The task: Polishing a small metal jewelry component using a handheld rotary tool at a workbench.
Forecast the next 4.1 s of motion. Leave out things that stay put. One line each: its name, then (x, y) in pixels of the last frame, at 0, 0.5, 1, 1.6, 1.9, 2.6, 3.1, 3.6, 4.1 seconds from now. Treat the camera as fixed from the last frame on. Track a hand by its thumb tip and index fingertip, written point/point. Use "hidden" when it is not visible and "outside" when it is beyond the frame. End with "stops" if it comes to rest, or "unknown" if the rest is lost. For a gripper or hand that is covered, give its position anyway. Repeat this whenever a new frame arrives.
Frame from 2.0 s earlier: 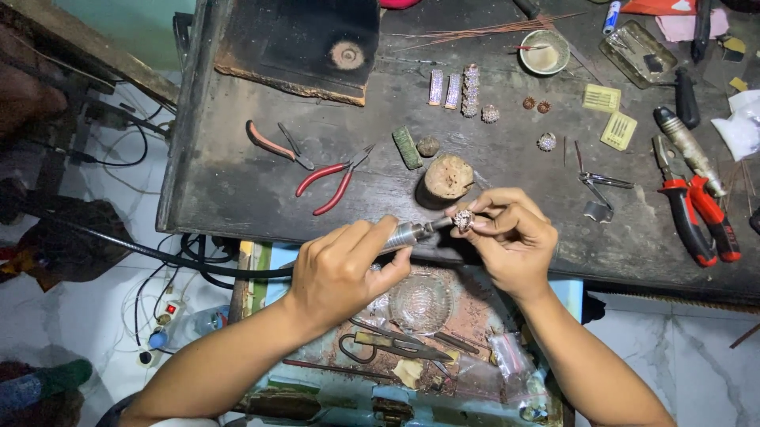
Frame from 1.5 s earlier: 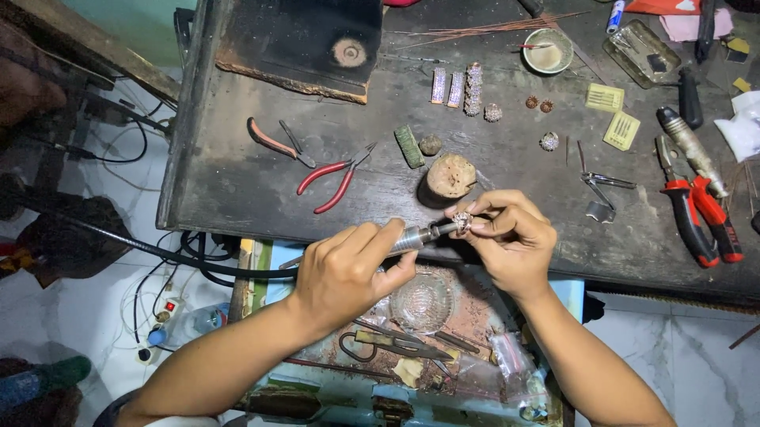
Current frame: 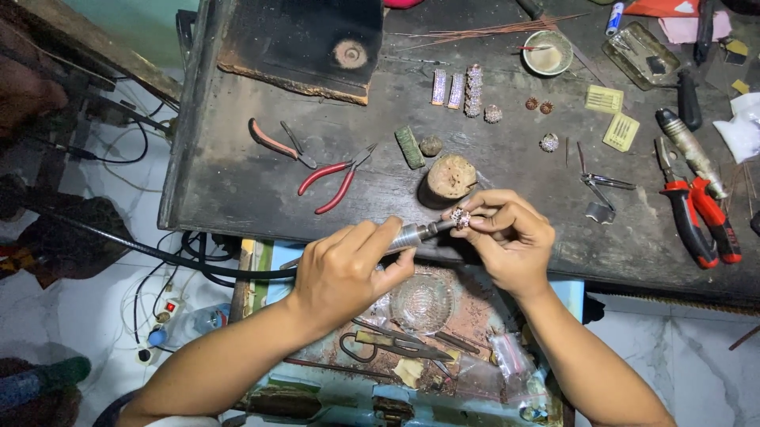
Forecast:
right hand: (458, 224)/(475, 228) (458, 226)/(476, 229) (459, 222)/(474, 227) (462, 223)/(474, 228) (460, 222)/(472, 227) (462, 220)/(471, 222) (466, 219)/(472, 222) (467, 216)/(477, 225) (470, 214)/(479, 228)

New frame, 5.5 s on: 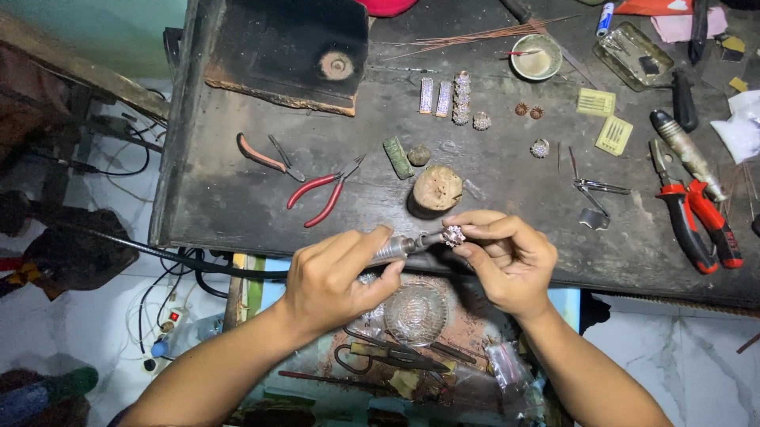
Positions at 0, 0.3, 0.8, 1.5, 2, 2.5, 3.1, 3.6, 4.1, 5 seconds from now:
silver rotary tool handpiece: (389, 249) (386, 242) (366, 204) (367, 198) (366, 199) (367, 199) (368, 200) stops
studded metal ring: (452, 236) (448, 236) (462, 236) (467, 243) (458, 257) (468, 248) (463, 255) (458, 248) (464, 241) (541, 177)
left hand: (399, 262)/(390, 237) (397, 253)/(385, 232) (378, 215)/(370, 204) (373, 212)/(364, 201) (373, 213)/(364, 202) (374, 213)/(366, 201) stops
right hand: (462, 246)/(472, 238) (458, 246)/(469, 238) (465, 243)/(493, 229) (470, 250)/(495, 229) (461, 260)/(491, 250) (464, 258)/(482, 252) (464, 266)/(495, 249) (454, 256)/(463, 253) (453, 254)/(486, 214) (537, 186)/(550, 166)

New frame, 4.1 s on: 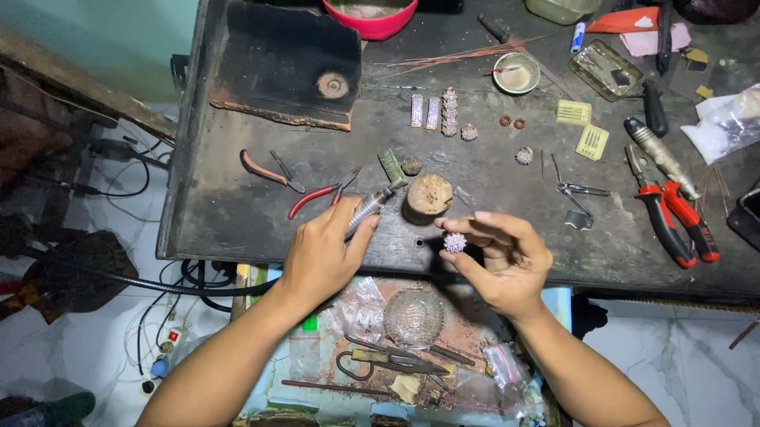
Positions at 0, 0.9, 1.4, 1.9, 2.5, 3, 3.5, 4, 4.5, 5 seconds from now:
silver rotary tool handpiece: (366, 209) (368, 206) (369, 205) (363, 205) (352, 201) (341, 196) (375, 200) (377, 201) (367, 201) (366, 199)
studded metal ring: (455, 243) (523, 182) (523, 200) (522, 204) (513, 203) (510, 201) (532, 199) (517, 167) (483, 93) (481, 105)
left hand: (371, 222)/(363, 209) (373, 220)/(366, 207) (373, 219)/(367, 207) (367, 220)/(363, 202) (360, 209)/(355, 199) (358, 199)/(352, 213) (382, 215)/(376, 197) (381, 215)/(375, 201) (372, 212)/(366, 202) (371, 209)/(364, 197)
right hand: (446, 256)/(474, 217) (520, 190)/(530, 171) (521, 207)/(541, 192) (519, 219)/(540, 203) (501, 217)/(533, 203) (498, 220)/(530, 204) (516, 215)/(545, 198) (517, 178)/(532, 155) (486, 104)/(490, 79) (481, 113)/(487, 94)

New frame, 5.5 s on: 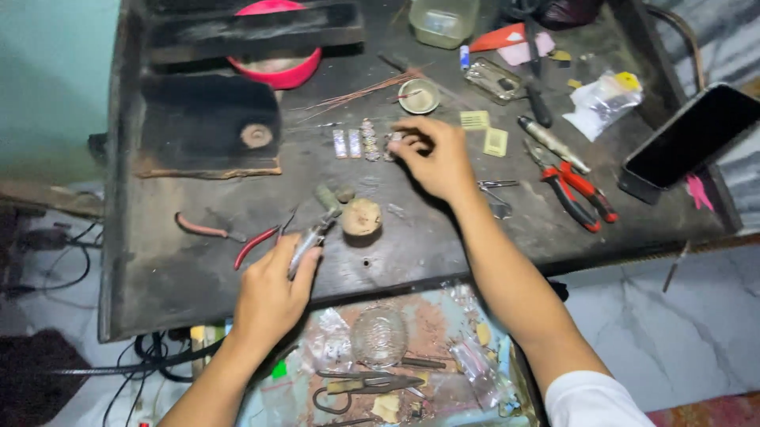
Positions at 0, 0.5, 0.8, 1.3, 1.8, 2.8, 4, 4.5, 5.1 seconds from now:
studded metal ring: (394, 140) (391, 146) (391, 147) (394, 145) (382, 146) stops
studded metal ring: hidden hidden hidden hidden hidden hidden hidden (434, 172) (375, 195)
left hand: (314, 253)/(309, 242) (315, 270)/(303, 251) (313, 265)/(304, 253) (309, 257)/(302, 251) (308, 260)/(303, 251) (307, 259)/(304, 252) (306, 259)/(304, 253) (308, 255)/(305, 248) (315, 241)/(311, 221)
right hand: (393, 144)/(393, 124) (389, 150)/(387, 137) (396, 153)/(393, 136) (395, 146)/(392, 132) (387, 139)/(380, 136) (409, 134)/(404, 128) (399, 127)/(388, 122) (434, 177)/(433, 162) (378, 199)/(378, 181)

